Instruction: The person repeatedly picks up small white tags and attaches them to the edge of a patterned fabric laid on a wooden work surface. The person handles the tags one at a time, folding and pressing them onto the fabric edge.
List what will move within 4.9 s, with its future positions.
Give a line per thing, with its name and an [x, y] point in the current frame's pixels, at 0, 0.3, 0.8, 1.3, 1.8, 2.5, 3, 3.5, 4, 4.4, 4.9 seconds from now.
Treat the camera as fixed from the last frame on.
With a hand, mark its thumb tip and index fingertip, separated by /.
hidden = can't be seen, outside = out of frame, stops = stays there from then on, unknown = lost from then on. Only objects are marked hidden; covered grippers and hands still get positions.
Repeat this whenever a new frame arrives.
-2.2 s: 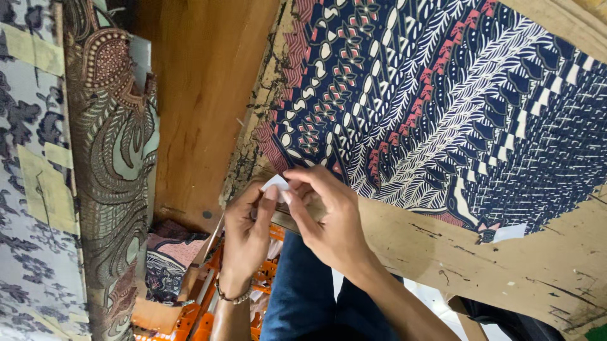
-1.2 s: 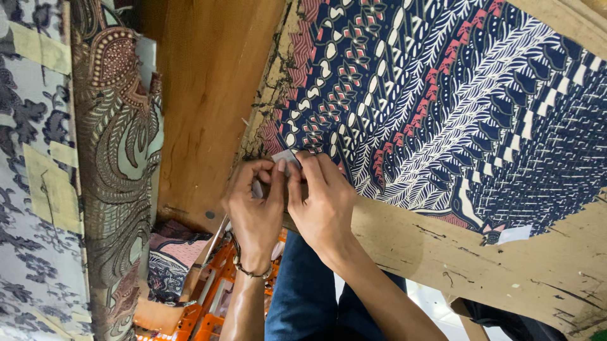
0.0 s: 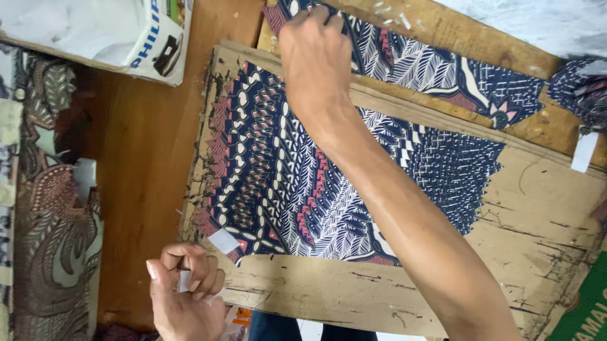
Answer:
navy batik fabric strip: [408, 66] [407, 71] [417, 122] [346, 225] [292, 242] [297, 229] [293, 211] stops
small white tag: hidden hidden hidden hidden hidden hidden hidden [330, 337] outside [381, 328] [381, 327]
left hand: [150, 267]/[196, 256] [192, 219]/[212, 210] [400, 139]/[396, 139] [203, 240]/[197, 247] [168, 243]/[173, 253] [183, 222]/[177, 223] [192, 283]/[251, 264] outside outside outside outside
right hand: [306, 52]/[310, 25] [315, 42]/[318, 36] [476, 176]/[413, 147] [486, 244]/[502, 211] [401, 259]/[402, 253] [401, 249]/[412, 246] [358, 312]/[371, 295] outside outside outside outside

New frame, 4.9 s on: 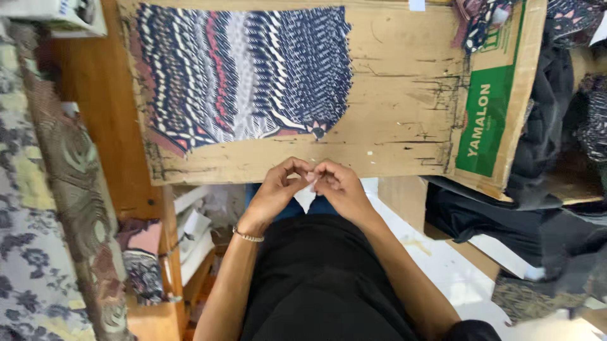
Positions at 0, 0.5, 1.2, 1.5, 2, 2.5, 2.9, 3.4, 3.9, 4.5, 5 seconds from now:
small white tag: [312, 180] [315, 147] [310, 112] [310, 110] [307, 120] stops
small white tag: hidden hidden hidden hidden hidden [235, 143] [219, 146] [189, 155] [154, 146] [156, 144] [159, 144]
left hand: [313, 176]/[314, 171] [312, 141]/[306, 136] [305, 105]/[302, 107] [305, 105]/[303, 107] [265, 92]/[280, 94] [165, 138]/[212, 106] [212, 146]/[212, 141] [191, 159]/[196, 159] [161, 151]/[163, 154] [167, 151]/[169, 157] [172, 149]/[159, 152]
right hand: [313, 180]/[312, 177] [319, 141]/[323, 138] [311, 97]/[314, 92] [311, 96]/[314, 91] [315, 96]/[319, 88] [240, 145]/[241, 135] [219, 142]/[216, 141] [179, 151]/[180, 150] [145, 140]/[143, 139] [147, 138]/[146, 138] [149, 139]/[147, 132]

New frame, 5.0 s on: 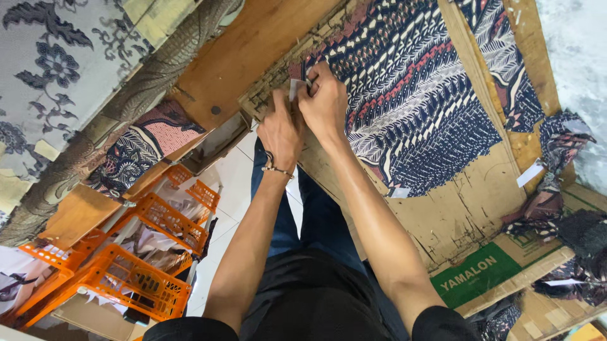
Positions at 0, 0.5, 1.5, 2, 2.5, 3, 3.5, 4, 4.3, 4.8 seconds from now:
small white tag: [297, 89] [320, 110] stops
bunch of white tags: hidden hidden hidden hidden outside outside [497, 138] [473, 235] [440, 225] [425, 207]
left hand: [299, 104]/[286, 94] [299, 96]/[287, 78] [326, 19]/outside [337, 6]/outside [332, 6]/outside [336, 2]/outside [342, 22]/outside [491, 218]/[499, 203] [455, 203]/[466, 196] [428, 180]/[445, 179]
right hand: [300, 80]/[308, 75] [360, 54]/[372, 49] outside outside outside outside [502, 141]/[511, 125] [454, 237]/[482, 231] [427, 232]/[459, 212] [425, 221]/[446, 211]

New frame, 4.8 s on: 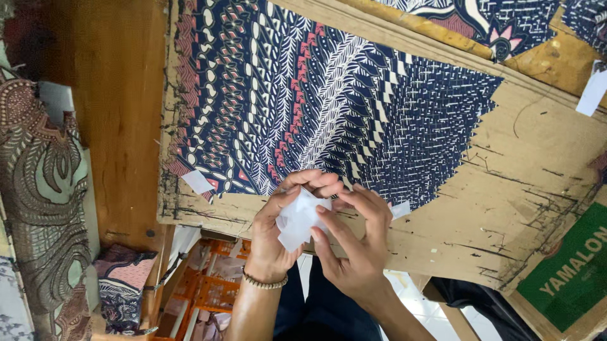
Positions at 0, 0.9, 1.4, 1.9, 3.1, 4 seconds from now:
bunch of white tags: [302, 218] [204, 194] [165, 131] hidden [152, 208] [169, 196]
navy batik fabric strip: [427, 9] [427, 9] outside outside [293, 206] [302, 197]
left hand: [291, 188]/[314, 173] [221, 187]/[218, 188] [180, 106]/[204, 106] outside [170, 191]/[173, 211] [177, 174]/[179, 188]
right hand: [314, 230]/[321, 209] outside outside [359, 27]/outside [401, 230]/[402, 229] [401, 211]/[403, 215]

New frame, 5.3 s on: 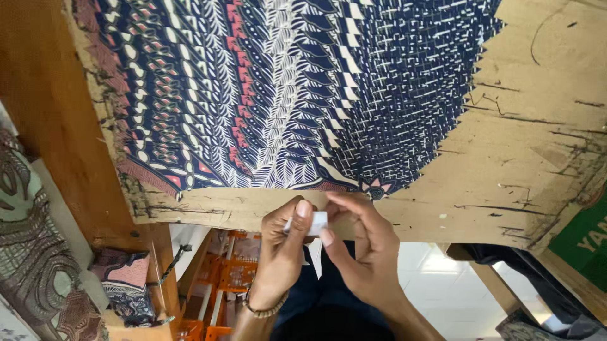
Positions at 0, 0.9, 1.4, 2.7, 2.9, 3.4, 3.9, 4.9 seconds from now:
bunch of white tags: [292, 225] [330, 226] [343, 224] [375, 226] [375, 227] [352, 225] [313, 222] [252, 232]
small white tag: [317, 223] [358, 240] [370, 219] [382, 183] [381, 183] [386, 183] stops
left hand: [304, 205]/[321, 225] [354, 223]/[357, 234] [371, 217]/[374, 217] [381, 211]/[384, 184] [380, 212]/[386, 184] [378, 211]/[378, 199] [305, 206]/[330, 180] [238, 213]/[262, 187]
right hand: [320, 235]/[326, 196] [377, 243]/[373, 228] [382, 224]/[382, 215] [394, 181]/[400, 168] [394, 181]/[400, 168] [394, 182]/[410, 160] [346, 224]/[356, 199] [263, 217]/[267, 214]

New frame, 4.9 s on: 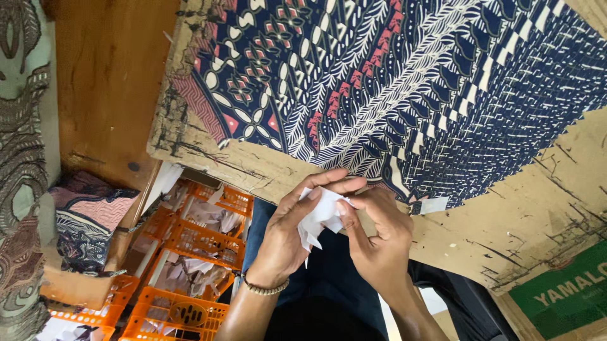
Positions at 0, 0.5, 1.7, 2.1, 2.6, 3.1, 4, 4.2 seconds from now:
bunch of white tags: [321, 214] [297, 202] [210, 198] [216, 186] [227, 178] [217, 203] [321, 29] hidden
small white tag: hidden [309, 194] [220, 153] [193, 122] [196, 117] [202, 116] stops
left hand: [317, 189]/[344, 170] [300, 186]/[322, 170] [222, 183]/[239, 185] [226, 161]/[207, 134] [238, 157]/[208, 124] [233, 180]/[228, 182] outside unknown
right hand: [338, 202]/[344, 201] [321, 181]/[321, 176] [236, 150]/[212, 136] [209, 118]/[173, 96] [208, 112]/[154, 73] outside outside outside

